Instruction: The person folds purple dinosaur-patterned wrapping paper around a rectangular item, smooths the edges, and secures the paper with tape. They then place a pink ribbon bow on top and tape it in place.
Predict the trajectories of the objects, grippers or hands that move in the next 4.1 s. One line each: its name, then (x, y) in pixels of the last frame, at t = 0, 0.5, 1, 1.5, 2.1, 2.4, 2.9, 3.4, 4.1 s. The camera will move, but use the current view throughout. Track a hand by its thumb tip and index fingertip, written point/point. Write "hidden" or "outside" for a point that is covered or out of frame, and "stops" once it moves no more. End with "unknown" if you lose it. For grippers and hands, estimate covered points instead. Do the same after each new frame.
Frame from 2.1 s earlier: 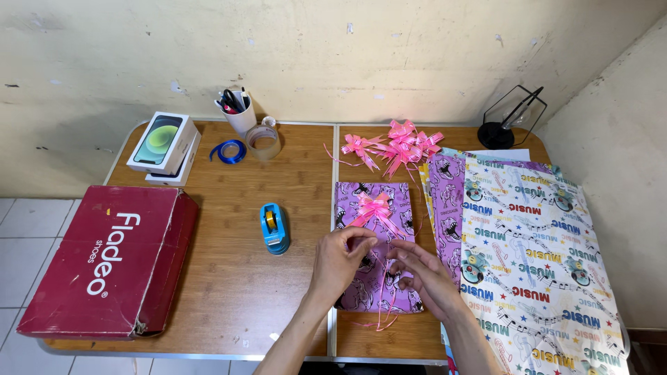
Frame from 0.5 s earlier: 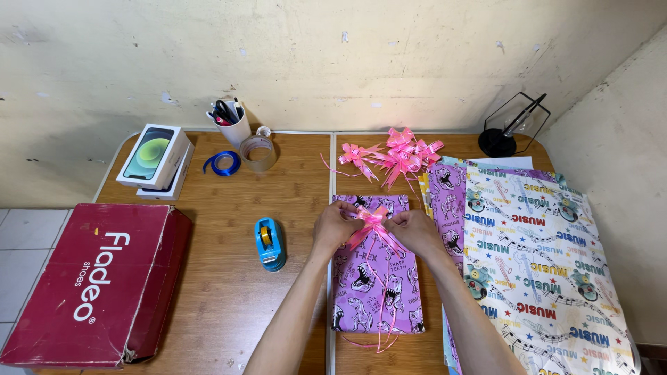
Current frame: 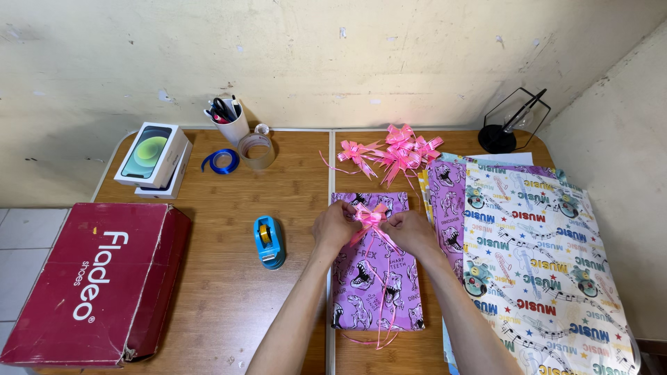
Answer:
left hand: (360, 225)/(351, 213) (363, 229)/(353, 215) (361, 229)/(348, 216) (367, 230)/(345, 218) (361, 230)/(344, 217) (363, 232)/(345, 218) (362, 232)/(345, 217) (360, 232)/(347, 214) (358, 232)/(338, 205)
right hand: (380, 226)/(388, 232) (381, 231)/(387, 234) (380, 232)/(399, 233) (373, 233)/(399, 230) (373, 236)/(398, 235) (368, 234)/(398, 236) (377, 235)/(406, 223) (380, 234)/(403, 209) (382, 232)/(409, 213)

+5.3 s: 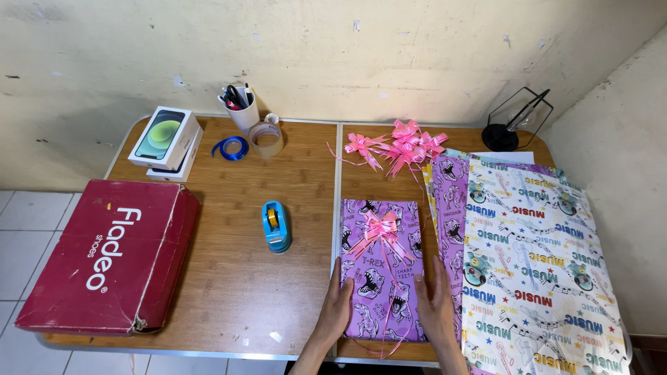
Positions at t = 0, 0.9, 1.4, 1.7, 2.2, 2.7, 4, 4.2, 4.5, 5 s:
gift wrapped in purple dinosaur paper: (382, 269) (382, 266) (382, 266) (390, 243) (398, 227) (399, 249) (391, 264) (394, 261) (399, 259) (396, 245)
pink ribbon bow: (380, 226) (380, 225) (380, 225) (394, 206) (397, 222) (400, 247) (397, 277) (398, 269) (399, 266) (393, 254)
left hand: (351, 277)/(339, 260) (350, 271)/(337, 252) (344, 259)/(339, 240) (345, 239)/(346, 214) (350, 199)/(342, 163) (365, 211)/(369, 200) (396, 264)/(393, 231) (390, 250)/(386, 228) (382, 240)/(365, 194) (336, 274)/(339, 226)
right hand: (415, 274)/(429, 255) (427, 280)/(437, 265) (420, 258)/(423, 245) (437, 244)/(441, 225) (451, 215)/(460, 191) (436, 212)/(434, 201) (426, 249)/(429, 237) (440, 234)/(440, 230) (462, 229)/(469, 201) (451, 249)/(434, 232)

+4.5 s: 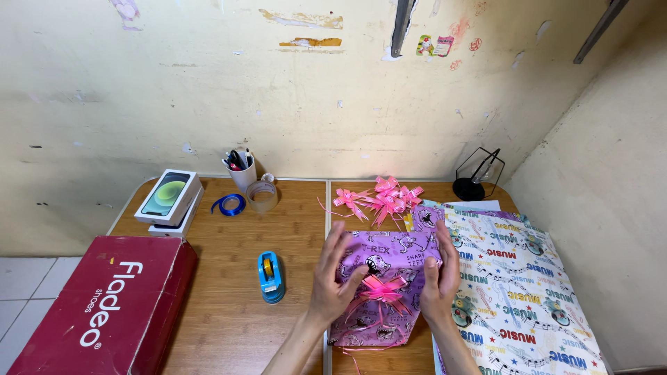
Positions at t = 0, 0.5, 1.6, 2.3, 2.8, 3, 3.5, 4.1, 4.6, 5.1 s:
gift wrapped in purple dinosaur paper: (382, 285) (382, 282) (363, 263) (367, 258) (380, 263) (372, 267) (369, 269) (380, 267) (374, 253) (375, 251)
pink ribbon bow: (382, 291) (380, 292) (362, 228) (364, 218) (368, 220) (366, 225) (363, 230) hidden hidden (364, 216)
left hand: (367, 268)/(351, 231) (329, 307)/(329, 265) (330, 277)/(327, 258) (330, 262)/(330, 241) (331, 255)/(335, 237) (325, 260)/(329, 246) (323, 262)/(329, 250) (359, 263)/(325, 223) (346, 241)/(337, 212) (317, 230)/(338, 232)
right hand: (431, 256)/(435, 234) (432, 286)/(416, 272) (398, 266)/(399, 252) (411, 259)/(400, 247) (430, 255)/(416, 239) (413, 265)/(410, 242) (422, 274)/(416, 248) (421, 258)/(423, 249) (397, 261)/(409, 237) (405, 260)/(420, 229)

